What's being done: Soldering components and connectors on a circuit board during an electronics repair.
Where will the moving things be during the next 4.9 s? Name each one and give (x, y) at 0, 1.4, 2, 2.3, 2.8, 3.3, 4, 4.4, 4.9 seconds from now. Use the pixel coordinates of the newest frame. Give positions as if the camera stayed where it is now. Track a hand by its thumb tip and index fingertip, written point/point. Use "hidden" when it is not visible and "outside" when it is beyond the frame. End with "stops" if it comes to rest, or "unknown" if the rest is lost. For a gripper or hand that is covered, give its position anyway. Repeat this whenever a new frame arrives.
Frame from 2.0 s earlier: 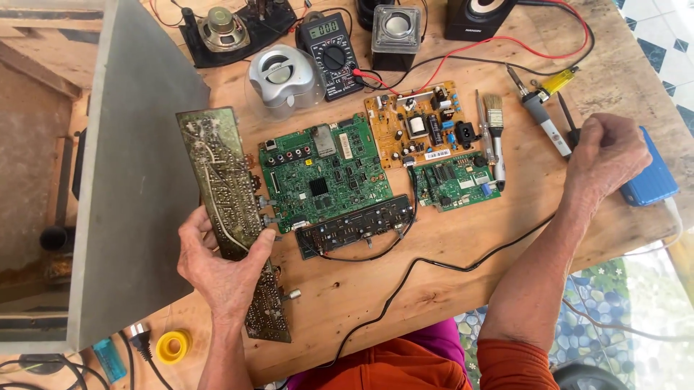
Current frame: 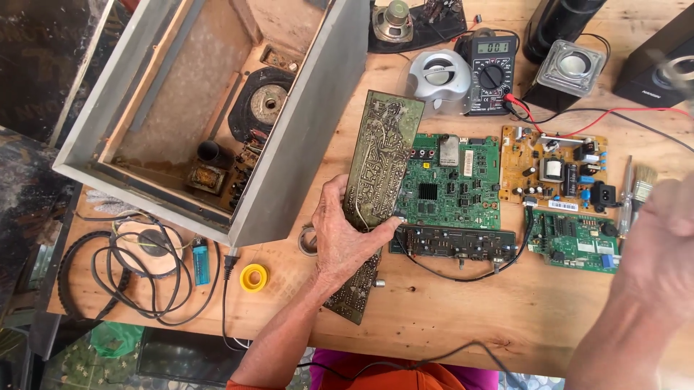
long olive-green circuit board: (372, 206) (376, 209) (376, 210) (378, 212) (377, 214) (377, 215) stops
white and grey soldering iron: (685, 108) (548, 203) (549, 200) (542, 195) (536, 192) (529, 203) (512, 211) (513, 213) (518, 212)
left hand: (395, 222)/(351, 181) (396, 231)/(350, 186) (396, 234)/(350, 186) (398, 236)/(353, 187) (399, 235)/(353, 187) (398, 235)/(353, 188) (397, 234)/(356, 188) (398, 234)/(359, 190) (399, 235)/(363, 190)
right hand: (685, 202)/(684, 234) (503, 194)/(494, 153) (472, 179)/(477, 160) (468, 173)/(472, 160) (463, 171)/(467, 161) (460, 177)/(467, 166) (445, 183)/(451, 175) (448, 186)/(453, 177) (455, 178)/(456, 178)

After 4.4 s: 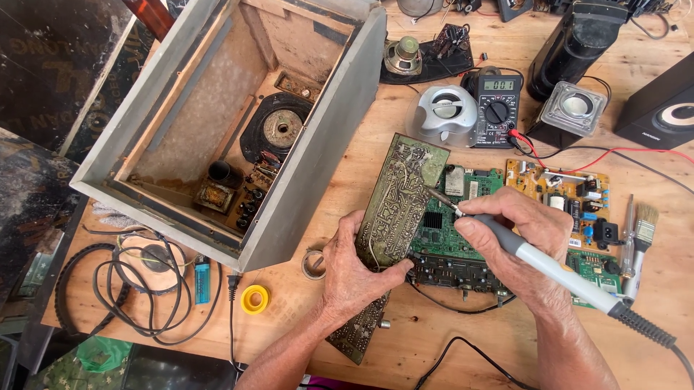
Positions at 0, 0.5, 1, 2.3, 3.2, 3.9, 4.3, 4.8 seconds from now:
white and grey soldering iron: (525, 250) (530, 250) (528, 250) (529, 250) (513, 251) (508, 249) stops
right hand: (460, 219)/(464, 210) (466, 211)/(467, 211) (463, 211)/(464, 214) (467, 209)/(484, 214) (455, 212)/(471, 216) (449, 213)/(467, 215) stops

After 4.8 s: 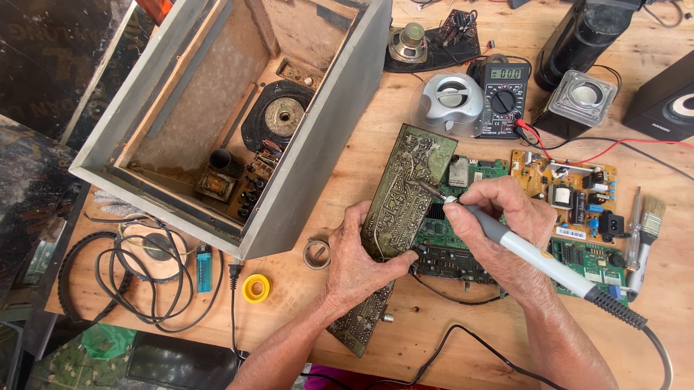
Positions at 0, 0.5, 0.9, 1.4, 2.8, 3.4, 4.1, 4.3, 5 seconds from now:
white and grey soldering iron: (511, 241) (508, 242) (505, 241) (502, 241) (498, 240) (494, 238) stops
right hand: (451, 203)/(470, 206) (448, 206)/(467, 207) (448, 201)/(465, 201) (445, 201)/(464, 197) (442, 202)/(460, 198) (441, 201)/(458, 196) (440, 204)/(455, 201) (441, 207)/(456, 202) (439, 211)/(452, 207)

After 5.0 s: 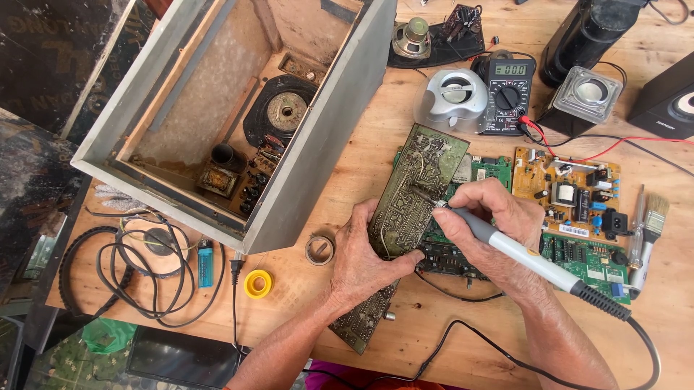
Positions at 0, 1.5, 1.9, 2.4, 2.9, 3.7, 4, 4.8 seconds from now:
white and grey soldering iron: (498, 239) (492, 241) (490, 242) (489, 244) (489, 245) (482, 248) stops
right hand: (443, 207)/(457, 203) (439, 211)/(451, 208) (437, 212)/(448, 210) (436, 215)/(449, 214) (434, 215)/(447, 216) (425, 218)/(438, 219) stops

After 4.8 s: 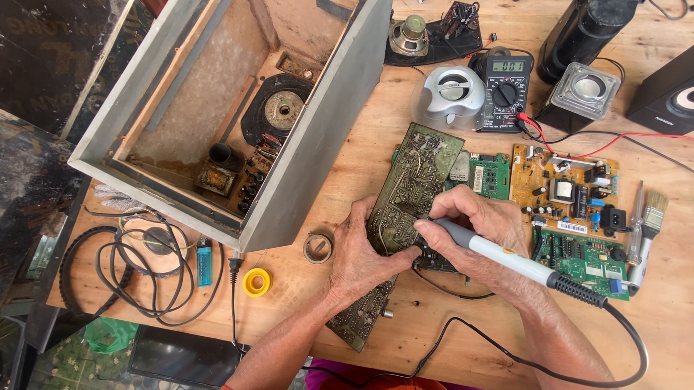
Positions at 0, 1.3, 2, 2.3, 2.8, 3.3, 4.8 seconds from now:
white and grey soldering iron: (478, 245) (483, 245) (489, 245) (489, 246) (495, 245) (495, 245) (487, 248)
right hand: (423, 216)/(436, 216) (427, 219)/(440, 219) (434, 221)/(446, 220) (433, 221)/(444, 222) (438, 220)/(448, 221) (440, 218)/(451, 219) (433, 228)/(444, 227)

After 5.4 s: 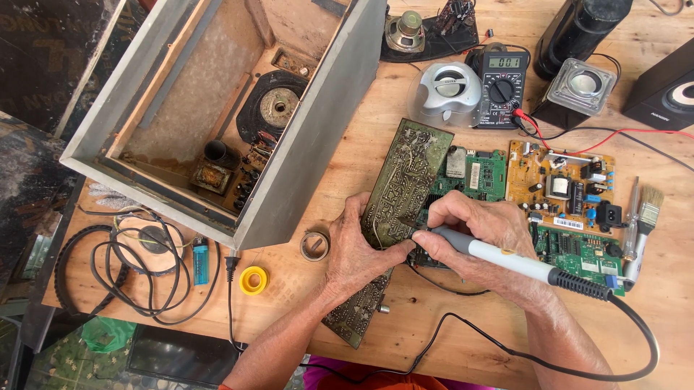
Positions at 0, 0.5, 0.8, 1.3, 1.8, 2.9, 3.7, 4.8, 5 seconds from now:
long olive-green circuit board: (385, 230) (379, 226) (375, 219) (375, 210) (376, 220) (380, 228) (385, 234) stops
white and grey soldering iron: (478, 249) (544, 240) (569, 219) (546, 204) (555, 186) (510, 198) (520, 174) stops
left hand: (407, 243)/(376, 198) (400, 232)/(374, 192) (377, 211)/(383, 187) (369, 204)/(389, 191) (368, 219)/(390, 194) (382, 225)/(391, 201) (387, 230)/(386, 204) stops
right hand: (429, 230)/(439, 228) (454, 244)/(473, 214) (480, 216)/(493, 181) (466, 195)/(489, 170) (497, 177)/(498, 160) (454, 193)/(453, 188) (465, 161)/(465, 156) stops

